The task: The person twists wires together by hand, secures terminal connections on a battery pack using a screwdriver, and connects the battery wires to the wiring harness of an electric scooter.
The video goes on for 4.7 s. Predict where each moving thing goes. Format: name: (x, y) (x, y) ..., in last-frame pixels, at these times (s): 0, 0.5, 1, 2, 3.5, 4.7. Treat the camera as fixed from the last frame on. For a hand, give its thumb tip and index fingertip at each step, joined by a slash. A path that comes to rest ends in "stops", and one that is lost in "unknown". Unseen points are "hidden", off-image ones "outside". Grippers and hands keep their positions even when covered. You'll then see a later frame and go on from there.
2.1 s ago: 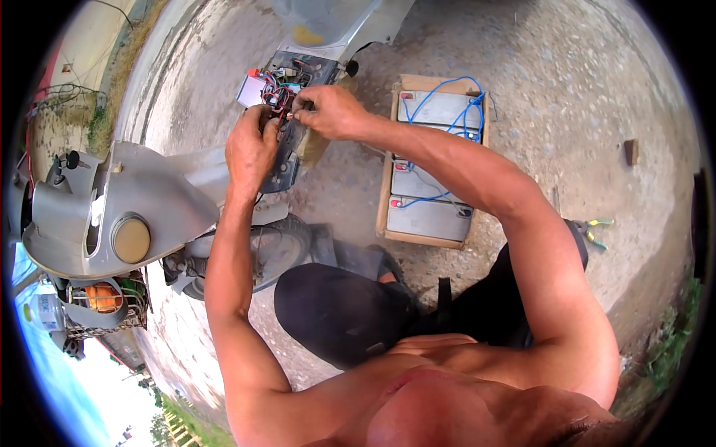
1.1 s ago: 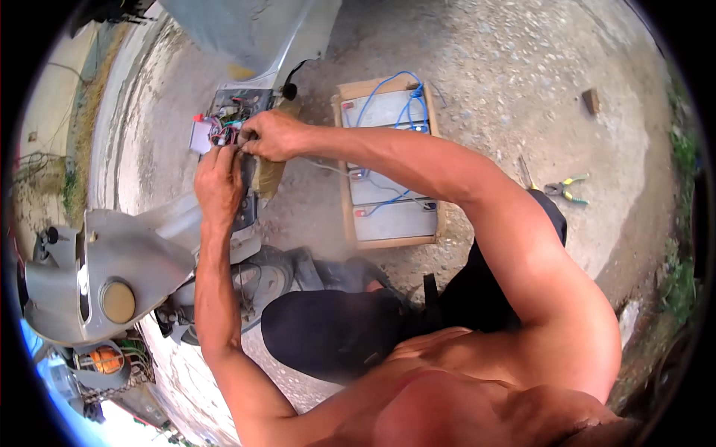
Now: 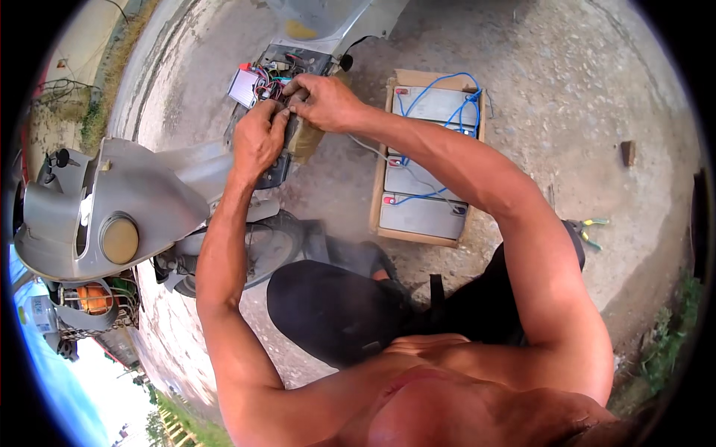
grey-white battery wire: (374, 151) (377, 151) (388, 157) (355, 168) stops
long blue battery wire: (446, 77) (446, 77) (446, 77) (436, 81) (417, 93) (396, 107)
red and black scooter harness wires: (274, 94) (273, 91) (278, 83) (271, 114) (266, 114) (268, 78)
left hand: (282, 111)/(280, 109) (280, 108)/(278, 98) (281, 88)/(273, 101) (263, 129)/(259, 126) (267, 124)/(264, 125) (254, 121)/(253, 117)
right hand: (292, 106)/(289, 95) (291, 104)/(287, 94) (297, 98)/(293, 91) (497, 59)/(489, 53) (274, 108)/(276, 99) (265, 127)/(262, 114)

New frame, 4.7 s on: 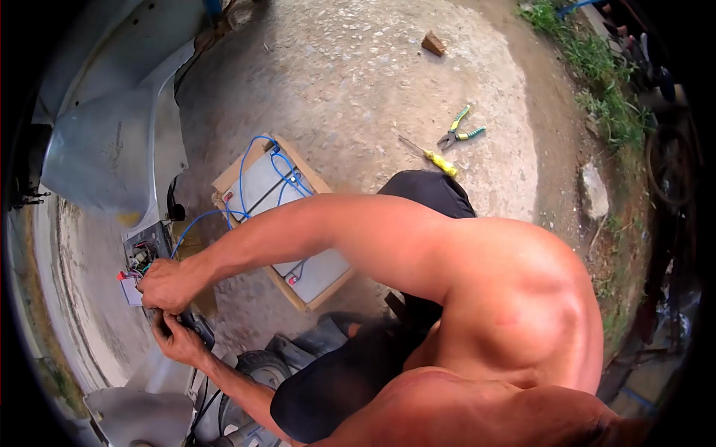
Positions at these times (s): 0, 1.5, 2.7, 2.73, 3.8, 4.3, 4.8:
long blue battery wire: (238, 211) (232, 210) (234, 208) (233, 210) (229, 211) (231, 210) (223, 209)
red and black scooter harness wires: (143, 274) (157, 302) stops
right hand: (171, 312)/(161, 304) (169, 301)/(168, 295) (170, 301)/(168, 295) (170, 301)/(168, 295) (166, 299)/(163, 292) (166, 298)/(165, 293) (171, 294)/(161, 294)

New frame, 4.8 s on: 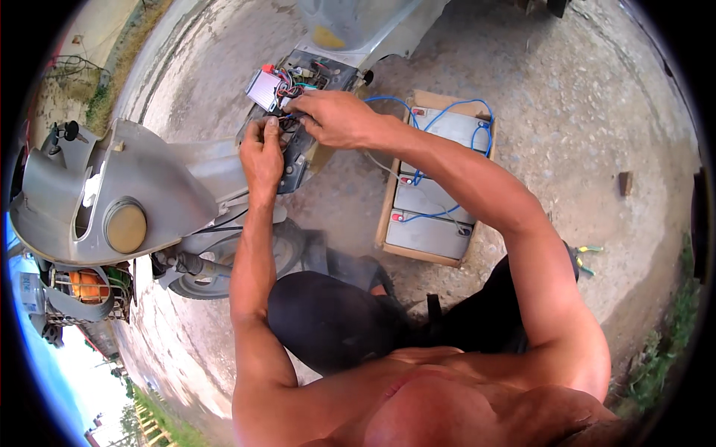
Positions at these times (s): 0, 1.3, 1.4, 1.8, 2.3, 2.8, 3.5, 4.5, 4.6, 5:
long blue battery wire: (413, 115) (447, 114) (445, 113) (431, 145) (451, 108) (455, 106) (449, 112) (416, 103) stops
red and black scooter harness wires: (281, 112) (297, 101) (295, 103) (303, 100) (297, 93) (304, 84) (296, 88) (297, 101) stops
left hand: (275, 119)/(277, 124) (298, 125)/(298, 116) (296, 125)/(296, 118) (313, 117)/(301, 121) (298, 105)/(295, 101) (308, 96)/(304, 98) (309, 92)/(298, 96) (480, 171)/(490, 150) (487, 177)/(504, 147) (503, 144)/(495, 101)
right hand: (306, 121)/(295, 112) (366, 110)/(359, 100) (362, 115)/(355, 107) (366, 106)/(366, 103) (350, 141)/(350, 140) (347, 127)/(342, 120) (356, 169)/(354, 160) (477, 79)/(480, 87) (493, 87)/(495, 95) (501, 89)/(500, 96)

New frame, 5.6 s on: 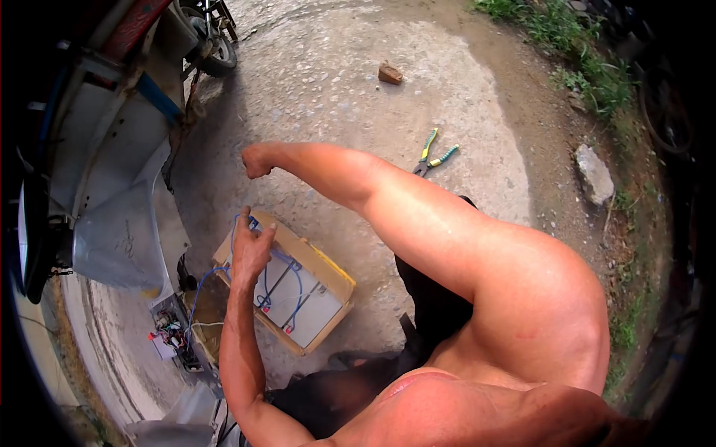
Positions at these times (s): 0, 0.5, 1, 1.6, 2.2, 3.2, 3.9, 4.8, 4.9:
left hand: (273, 226)/(248, 209) (278, 227)/(257, 209) (280, 229)/(263, 213) (283, 232)/(272, 218) (294, 228)/(287, 214) (291, 238)/(286, 228) (287, 240)/(285, 231) (286, 244)/(284, 236) (286, 246)/(284, 239)

